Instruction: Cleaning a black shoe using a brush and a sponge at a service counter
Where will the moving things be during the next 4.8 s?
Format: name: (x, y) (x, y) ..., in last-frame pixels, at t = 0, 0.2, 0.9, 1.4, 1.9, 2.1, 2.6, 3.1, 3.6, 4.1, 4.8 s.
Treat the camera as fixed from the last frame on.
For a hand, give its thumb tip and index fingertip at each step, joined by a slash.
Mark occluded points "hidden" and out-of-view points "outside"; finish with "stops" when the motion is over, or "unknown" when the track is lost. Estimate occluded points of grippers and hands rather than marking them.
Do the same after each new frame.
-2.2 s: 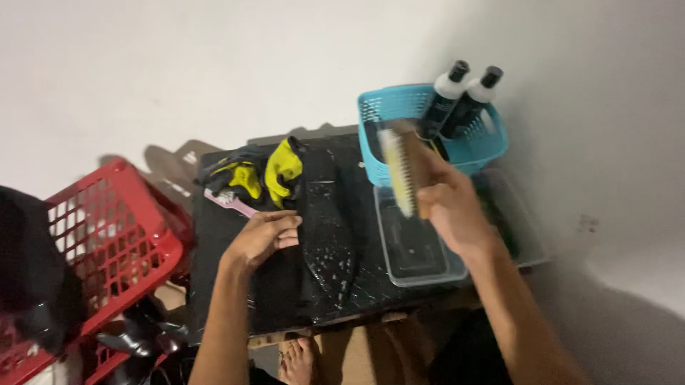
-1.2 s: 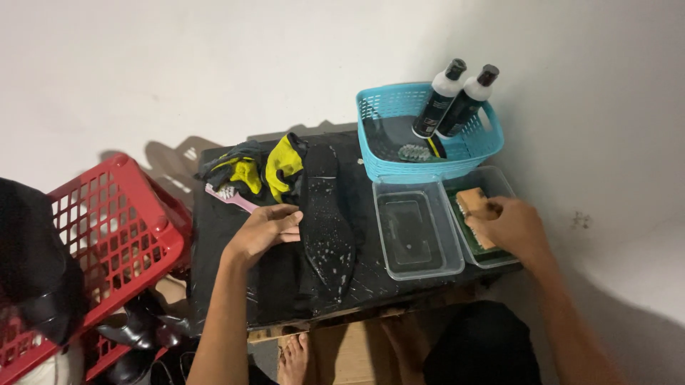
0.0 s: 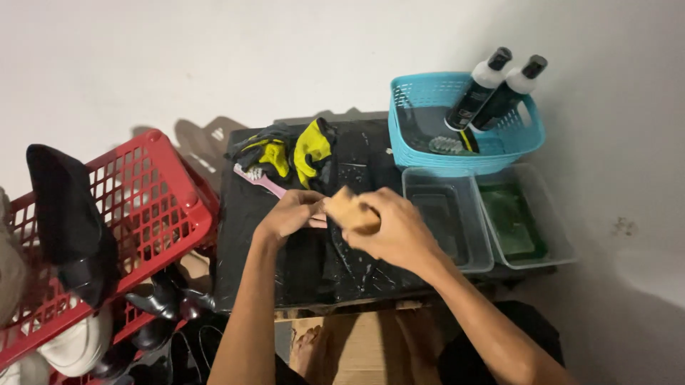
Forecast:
wooden scrub brush: (351, 212) (355, 224) (362, 232) (360, 244) (354, 240) (359, 234) (364, 240) (350, 248) (356, 234) (358, 275) (347, 262)
right hand: (347, 243)/(357, 205) (361, 258)/(349, 220) (380, 248)/(355, 215) (381, 252)/(344, 230) (346, 274)/(343, 227) (350, 267)/(346, 220) (362, 276)/(350, 224) (343, 280)/(334, 229) (365, 252)/(356, 212) (368, 288)/(355, 254) (353, 281)/(351, 246)

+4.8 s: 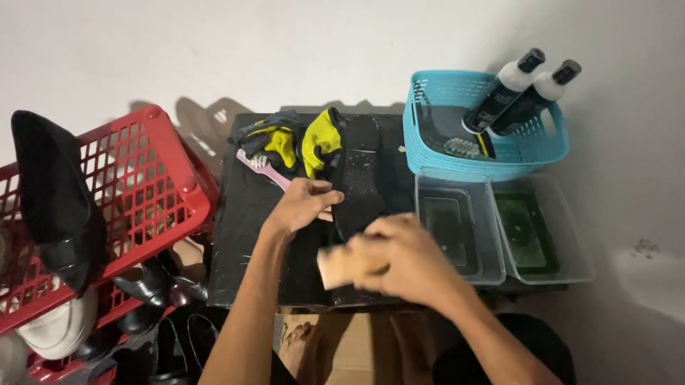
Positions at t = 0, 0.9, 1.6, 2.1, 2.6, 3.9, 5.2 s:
wooden scrub brush: (353, 264) (368, 255) (359, 250) (369, 236) (367, 244) (369, 239) (370, 238)
left hand: (344, 197)/(341, 198) (345, 198)/(343, 196) (344, 197)/(335, 211) (346, 196)/(344, 206) stops
right hand: (359, 286)/(359, 248) (377, 277)/(367, 234) (366, 273)/(363, 233) (380, 261)/(377, 216) (371, 268)/(368, 225) (371, 265)/(374, 219) (371, 265)/(373, 221)

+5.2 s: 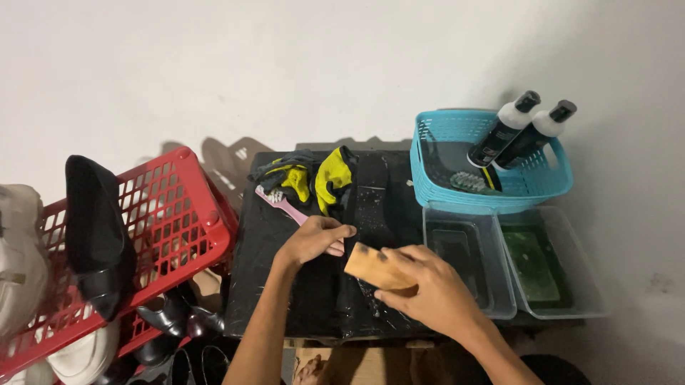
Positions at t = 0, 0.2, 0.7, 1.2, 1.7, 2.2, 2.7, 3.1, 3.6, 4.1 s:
wooden scrub brush: (379, 268) (381, 264) (384, 271) (392, 262) (379, 293) (387, 260) (383, 282) (387, 270) (386, 269) (385, 275)
right hand: (380, 295)/(382, 252) (381, 292)/(386, 251) (386, 300)/(387, 253) (394, 292)/(397, 249) (387, 317)/(376, 281) (388, 286)/(390, 250) (388, 308)/(379, 269) (390, 296)/(388, 258) (388, 297)/(387, 253) (390, 300)/(383, 259)

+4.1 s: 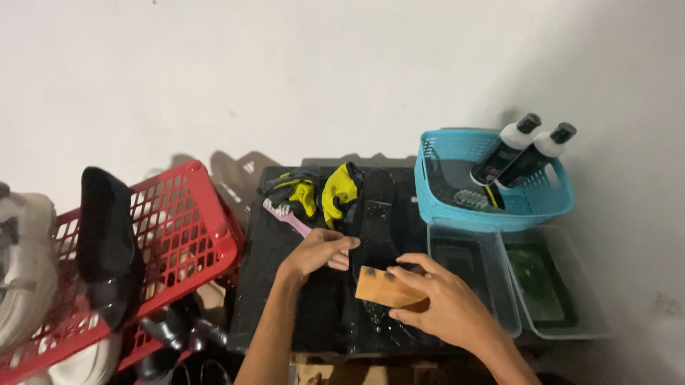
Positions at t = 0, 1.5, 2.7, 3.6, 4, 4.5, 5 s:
wooden scrub brush: (390, 289) (391, 284) (377, 302) (385, 289) (387, 279) (382, 313) (384, 289)
right hand: (394, 314)/(387, 272) (392, 307)/(388, 270) (381, 326)/(375, 284) (390, 314)/(388, 273) (391, 300)/(393, 262) (393, 332)/(379, 293) (395, 316)/(387, 278)

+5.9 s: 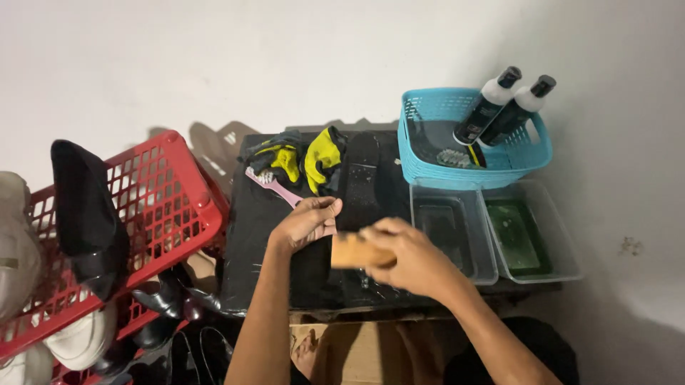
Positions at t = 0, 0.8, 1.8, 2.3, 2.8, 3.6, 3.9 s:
wooden scrub brush: (363, 252) (361, 288) (363, 237) (368, 259) (364, 233) (365, 245) (362, 240)
right hand: (370, 272)/(362, 235) (380, 298)/(354, 270) (369, 264)/(367, 229) (375, 282)/(368, 248) (367, 263)/(369, 228) (370, 266)/(371, 232) (366, 267)/(363, 234)

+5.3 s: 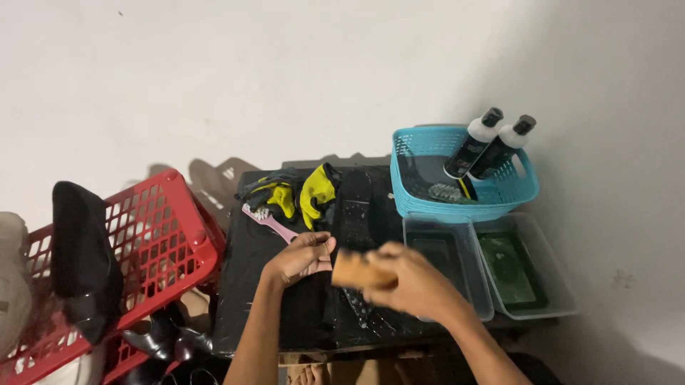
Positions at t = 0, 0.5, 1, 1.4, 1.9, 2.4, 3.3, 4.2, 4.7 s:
wooden scrub brush: (364, 272) (358, 256) (359, 268) (364, 283) (354, 289) (367, 266) (360, 288) (360, 263) (369, 247)
right hand: (371, 296)/(368, 261) (358, 284)/(366, 261) (366, 297)/(364, 265) (375, 305)/(363, 267) (362, 312)/(355, 275) (371, 290)/(371, 258) (369, 313)/(360, 272) (362, 288)/(364, 257) (370, 272)/(379, 239)

